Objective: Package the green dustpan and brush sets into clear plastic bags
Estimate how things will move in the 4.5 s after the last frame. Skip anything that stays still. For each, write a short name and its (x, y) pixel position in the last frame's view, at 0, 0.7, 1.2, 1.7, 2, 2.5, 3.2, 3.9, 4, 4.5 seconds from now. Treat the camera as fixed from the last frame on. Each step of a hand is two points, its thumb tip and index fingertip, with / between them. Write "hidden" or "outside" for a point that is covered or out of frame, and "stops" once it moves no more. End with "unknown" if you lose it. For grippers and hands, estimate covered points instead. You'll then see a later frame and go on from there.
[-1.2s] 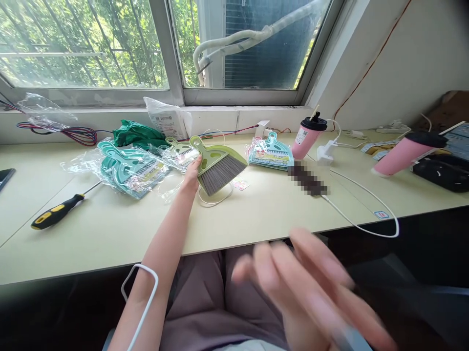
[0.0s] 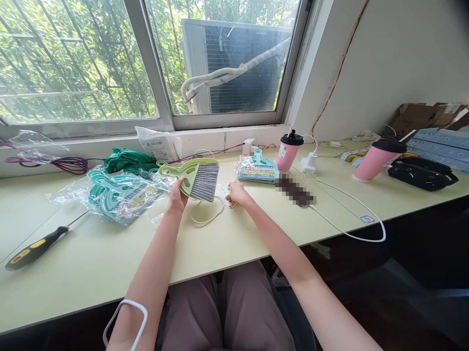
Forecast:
green dustpan and brush set: (197, 179) (201, 181) (201, 179) (208, 181) (209, 180) (211, 181) (223, 174) (244, 157) (247, 156) (231, 166)
colorful printed label card: (228, 199) (235, 192) (236, 179) (216, 192) (216, 188) (216, 187) (227, 177) (247, 163) (251, 163) (235, 172)
clear plastic bag: (159, 216) (159, 216) (159, 216) (159, 216) (159, 216) (159, 216) (160, 207) (215, 193) (220, 193) (208, 189)
left hand: (184, 177)/(187, 176) (192, 180)/(190, 178) (194, 181)/(190, 174) (212, 187)/(202, 174) (212, 190)/(202, 174) (212, 189)/(202, 175) (186, 182)/(179, 192) (228, 204)/(223, 209) (229, 201)/(223, 207) (202, 194)/(203, 190)
right hand: (226, 199)/(228, 190) (234, 191)/(236, 189) (234, 168)/(231, 173) (221, 179)/(226, 184) (221, 180)/(233, 178) (217, 182)/(218, 181) (228, 176)/(230, 175) (247, 163)/(248, 160) (250, 163)/(251, 160) (237, 171)/(239, 167)

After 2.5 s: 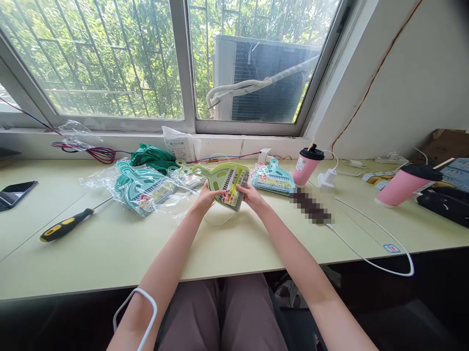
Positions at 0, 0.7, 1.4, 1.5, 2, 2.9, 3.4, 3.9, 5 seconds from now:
green dustpan and brush set: (227, 183) (239, 178) (262, 164) (265, 164) (247, 172) (226, 187) (221, 190) (227, 181) (216, 186)
colorful printed label card: (233, 190) (243, 181) (265, 171) (268, 171) (252, 177) (231, 191) (227, 192) (231, 186) (225, 192)
clear plastic bag: (181, 209) (181, 202) (233, 196) (239, 196) (226, 191) (187, 175) (186, 168) (213, 161) hidden
left hand: (228, 192)/(219, 177) (202, 182)/(196, 190) (242, 209)/(237, 213) (243, 206)/(236, 211) (216, 195)/(217, 192) (173, 178)/(170, 176) (168, 176)/(166, 175) (206, 178)/(199, 168) unknown
right hand: (233, 185)/(234, 185) (244, 181)/(246, 180) (265, 170)/(266, 168) (267, 171)/(268, 168) (253, 177)/(256, 173) (234, 189)/(234, 186) (229, 192)/(230, 189) (234, 185)/(235, 183) (226, 189)/(226, 186)

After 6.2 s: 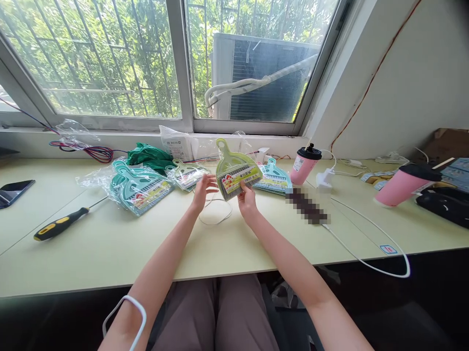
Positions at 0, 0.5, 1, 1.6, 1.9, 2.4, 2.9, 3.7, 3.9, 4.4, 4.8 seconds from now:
green dustpan and brush set: (236, 171) (240, 168) (242, 166) (240, 164) (228, 168) (236, 167) (244, 163) (245, 161) (237, 165) (219, 173) (216, 174)
colorful printed label card: (240, 178) (244, 175) (246, 174) (244, 173) (233, 177) (241, 176) (249, 171) (252, 173) (242, 176) (225, 187) (222, 187)
clear plastic bag: (233, 166) (239, 164) (241, 162) (240, 158) (227, 163) (235, 161) (245, 158) (245, 156) (236, 159) (214, 167) (213, 170)
left hand: (207, 172)/(216, 178) (222, 180)/(222, 188) (223, 187)/(223, 190) (220, 174)/(207, 163) (227, 179)/(211, 165) (227, 184)/(216, 172) (232, 191)/(231, 192) (227, 192)/(224, 201) (225, 183)/(218, 176) (218, 181)/(209, 169) (215, 186)/(213, 182)
right hand: (241, 180)/(243, 178) (245, 178)/(246, 176) (246, 176)/(248, 173) (245, 175)/(246, 171) (239, 177)/(237, 174) (245, 175)/(243, 171) (253, 173)/(252, 169) (253, 170)/(253, 169) (246, 173)/(246, 172) (228, 183)/(231, 194) (230, 184)/(228, 194)

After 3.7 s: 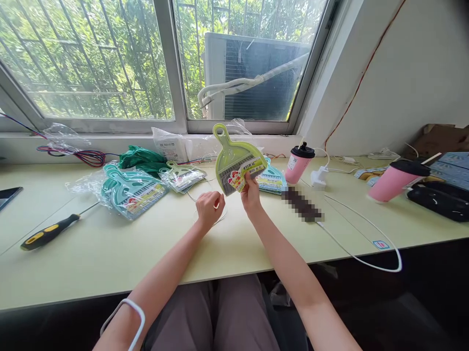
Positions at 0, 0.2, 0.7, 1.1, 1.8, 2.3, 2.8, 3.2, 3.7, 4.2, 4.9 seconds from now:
green dustpan and brush set: (237, 163) (229, 167) (211, 175) (208, 176) (228, 171) (224, 171) (210, 182) (213, 181) (210, 182) (212, 182) (217, 177)
colorful printed label card: (245, 175) (235, 178) (217, 190) (216, 189) (228, 184) (230, 178) (220, 187) (222, 184) (220, 185) (220, 185) (224, 183)
clear plastic bag: (237, 158) (228, 161) (206, 169) (205, 172) (226, 166) (222, 167) (207, 177) (210, 176) (208, 177) (210, 178) (215, 173)
left hand: (220, 194)/(217, 204) (217, 186)/(210, 179) (210, 184)/(201, 172) (209, 189)/(206, 185) (215, 189)/(217, 186) (221, 192)/(229, 180) (214, 186)/(218, 172) (213, 186)/(218, 172) (213, 185)/(218, 171) (210, 185)/(214, 175) (216, 184)/(210, 175)
right hand: (246, 171)/(246, 171) (239, 174)/(238, 173) (221, 185)/(224, 196) (223, 187)/(222, 196) (236, 180)/(234, 185) (232, 180)/(231, 183) (219, 187)/(219, 191) (222, 186)/(220, 188) (219, 187)/(218, 190) (220, 188)/(218, 189) (224, 184)/(223, 184)

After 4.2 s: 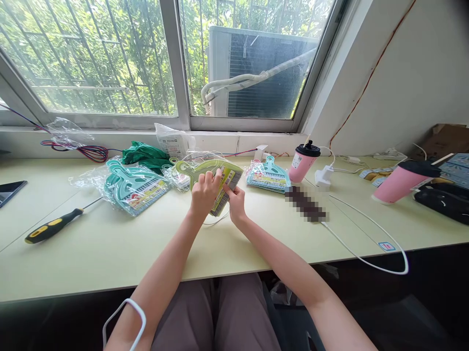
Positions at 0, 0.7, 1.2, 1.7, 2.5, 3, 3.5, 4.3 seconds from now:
green dustpan and brush set: (215, 179) (221, 174) (242, 166) (247, 166) (209, 182) (190, 199) (230, 170) (231, 172)
colorful printed label card: (224, 182) (228, 180) (246, 173) (250, 173) (216, 190) (204, 204) (234, 179) (235, 179)
clear plastic bag: (213, 175) (219, 170) (241, 164) (246, 163) (209, 182) (190, 198) (230, 169) (231, 171)
left hand: (214, 182)/(218, 173) (220, 181)/(214, 172) (224, 182)/(228, 193) (234, 193)/(236, 199) (219, 183)/(231, 185) unknown
right hand: (223, 185)/(222, 187) (228, 181)/(226, 182) (251, 172)/(250, 170) (256, 173)/(254, 170) (224, 181)/(222, 181) (209, 195)/(206, 191) (240, 176)/(239, 175) (240, 178)/(241, 178)

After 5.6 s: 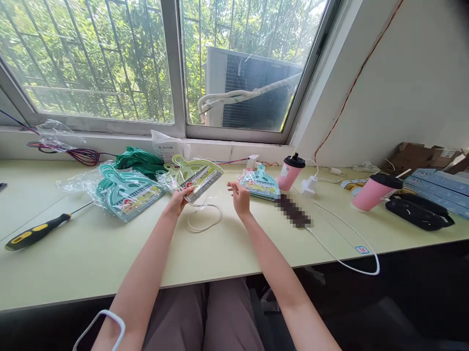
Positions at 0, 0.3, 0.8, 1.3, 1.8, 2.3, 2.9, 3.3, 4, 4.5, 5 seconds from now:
green dustpan and brush set: (197, 175) (198, 181) (206, 187) (213, 185) (225, 178) (217, 176) (224, 177) (220, 177) (214, 183) (221, 178) (265, 175)
colorful printed label card: (201, 179) (200, 184) (208, 190) (215, 189) (224, 184) (216, 183) (222, 185) (218, 184) (214, 190) (221, 183) (264, 180)
clear plastic bag: (197, 175) (198, 181) (206, 186) (213, 184) (225, 177) (217, 175) (224, 176) (220, 176) (214, 182) (221, 177) (265, 174)
left hand: (196, 188)/(194, 186) (192, 192)/(191, 190) (201, 198)/(199, 195) (208, 197)/(208, 191) (214, 201)/(214, 183) (204, 185)/(203, 187) (205, 182)/(205, 187) (194, 178)/(203, 183) (207, 189)/(202, 190) (202, 183)/(205, 188) (203, 185)/(206, 191)
right hand: (230, 184)/(226, 183) (226, 190)/(220, 184) (225, 186)/(226, 190) (231, 185)/(233, 180) (238, 183)/(238, 184) (232, 183)/(231, 184) (223, 188)/(245, 177) (230, 188)/(242, 174) (231, 187)/(234, 183) (229, 184)/(231, 193) (269, 184)/(266, 191)

